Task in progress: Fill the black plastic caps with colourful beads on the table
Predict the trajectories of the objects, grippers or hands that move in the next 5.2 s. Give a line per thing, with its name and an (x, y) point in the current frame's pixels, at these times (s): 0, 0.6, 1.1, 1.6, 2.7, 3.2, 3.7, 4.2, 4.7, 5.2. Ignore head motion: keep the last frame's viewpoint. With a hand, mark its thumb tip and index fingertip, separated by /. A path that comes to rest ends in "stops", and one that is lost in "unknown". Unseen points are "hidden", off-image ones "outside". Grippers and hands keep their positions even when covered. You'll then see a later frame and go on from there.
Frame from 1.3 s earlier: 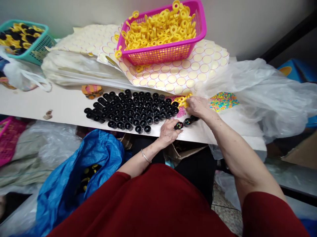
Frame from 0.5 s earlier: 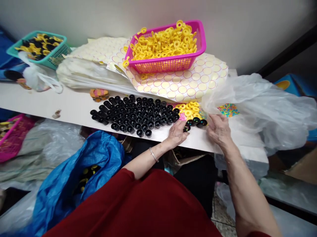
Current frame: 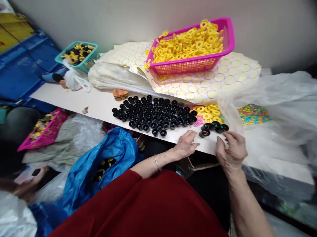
small pink scoop: hidden hidden hidden (251, 129) (250, 106) (251, 130) (242, 137) (235, 143) (226, 143) (257, 128)
black plastic cap: (163, 133) (163, 133) (165, 131) (174, 137) (212, 124) (234, 131) (238, 135) (196, 134) (199, 134) (198, 132)
left hand: (200, 144)/(201, 136) (164, 138)/(159, 134) (168, 134)/(164, 130) (173, 139)/(174, 136) (220, 130)/(215, 121) (239, 139)/(240, 131) (247, 145)/(247, 135) (199, 139)/(199, 132) (205, 140)/(202, 127) (191, 126)/(191, 120)
right hand: (220, 138)/(220, 131) (241, 126)/(244, 130) (239, 134)/(234, 135) (244, 130)/(251, 129) (237, 106)/(240, 108) (249, 129)/(244, 128) (255, 134)/(245, 134) (234, 142)/(229, 139) (224, 142)/(222, 139) (250, 126)/(250, 122)

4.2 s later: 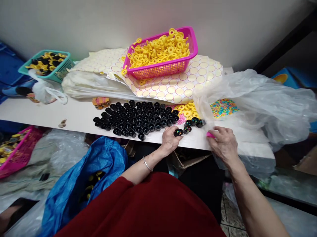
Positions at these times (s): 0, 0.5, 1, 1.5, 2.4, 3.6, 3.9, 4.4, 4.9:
small pink scoop: (211, 135) (203, 136) (224, 119) hidden hidden (221, 122) (231, 137) (220, 131) (227, 123)
black plastic cap: hidden hidden hidden hidden (180, 120) (197, 129) (171, 132) (184, 129) (196, 130)
left hand: (181, 136)/(180, 130) (187, 137)/(183, 125) (173, 125)/(172, 120) (171, 124)/(172, 120) (183, 121)/(184, 115) (202, 134)/(202, 123) (177, 134)/(174, 126) (185, 137)/(183, 123) (202, 134)/(194, 118)
right hand: (209, 134)/(206, 132) (202, 136)/(200, 133) (218, 118)/(219, 115) (209, 106)/(209, 105) (203, 111)/(206, 112) (216, 123)/(217, 122) (223, 136)/(226, 132) (217, 131)/(215, 128) (223, 124)/(224, 120)

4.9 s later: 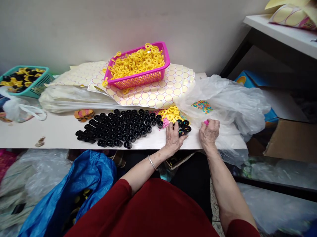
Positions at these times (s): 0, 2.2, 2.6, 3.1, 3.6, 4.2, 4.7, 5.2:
small pink scoop: (206, 122) (194, 105) (200, 108) (184, 125) (188, 125) (208, 115) (204, 112) (201, 110)
black plastic cap: hidden (160, 122) (160, 120) (177, 128) (176, 131) (171, 134) (176, 131) (176, 131)
left hand: (186, 135)/(178, 121) (161, 124)/(159, 122) (162, 123)/(160, 120) (181, 133)/(181, 126) (182, 136)/(181, 128) (171, 138)/(172, 135) (167, 129)/(173, 124) (171, 119)/(174, 120)
right hand: (203, 124)/(204, 120) (185, 103)/(187, 104) (196, 107)/(201, 107) (181, 126)/(177, 127) (185, 124)/(184, 125) (205, 115)/(203, 115) (191, 112)/(192, 113) (198, 109)/(204, 106)

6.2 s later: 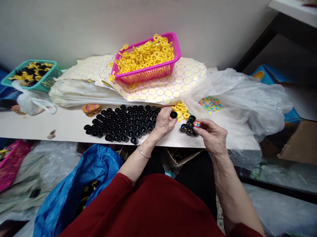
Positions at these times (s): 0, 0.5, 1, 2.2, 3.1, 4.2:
small pink scoop: (197, 124) (211, 121) (223, 119) (208, 135) (202, 103) hidden
black plastic cap: (173, 115) (181, 126) (176, 120) (189, 128) (185, 127) hidden
black plastic cap: hidden hidden hidden hidden (174, 117) (192, 119)
left hand: (175, 118)/(175, 113) (183, 130)/(185, 126) (176, 123)/(177, 118) (196, 142)/(189, 123) (177, 120)/(174, 115) (192, 124)/(194, 119)
right hand: (193, 127)/(195, 122) (188, 126)/(183, 126) (217, 119)/(222, 117) (204, 135)/(207, 132) (195, 103)/(197, 104) (203, 115)/(199, 117)

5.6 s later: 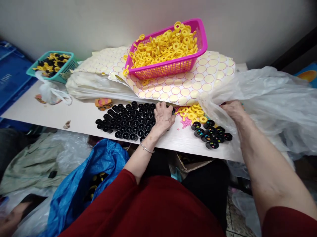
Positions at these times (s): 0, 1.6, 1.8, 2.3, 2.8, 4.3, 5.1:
small pink scoop: hidden (221, 128) (236, 138) (234, 110) (220, 105) (227, 122) (223, 104)
black plastic cap: (172, 111) (189, 129) (190, 130) (193, 129) (193, 129) hidden hidden
black plastic cap: hidden hidden hidden hidden (172, 124) (205, 127) (193, 124)
left hand: (173, 115)/(172, 112) (188, 134)/(190, 129) (189, 134)/(190, 132) (178, 127)/(177, 125) (174, 127)/(173, 122) (207, 134)/(212, 125) (197, 129)/(199, 122)
right hand: (210, 103)/(215, 104) (217, 127)/(216, 125) (229, 138)/(232, 134) (231, 110)/(230, 108) (212, 102)/(213, 105) (221, 127)/(225, 121) (214, 103)/(219, 104)

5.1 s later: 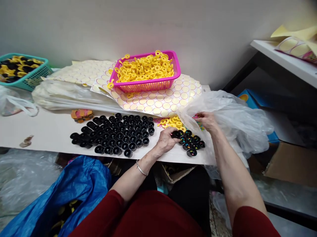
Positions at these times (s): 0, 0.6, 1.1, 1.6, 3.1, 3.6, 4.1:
small pink scoop: (197, 117) (189, 143) (206, 123) hidden (209, 149) (199, 119) hidden
black plastic cap: (175, 134) (184, 145) (174, 143) (172, 138) (178, 143) (175, 138) (175, 138)
left hand: (179, 139)/(180, 132) (187, 151)/(189, 144) (178, 147)/(178, 138) (178, 142)/(177, 134) (178, 149)/(178, 144) (147, 135)/(149, 133) (146, 135)/(146, 134)
right hand: (190, 116)/(194, 117) (190, 143)/(185, 145) (204, 121)/(202, 121) unknown

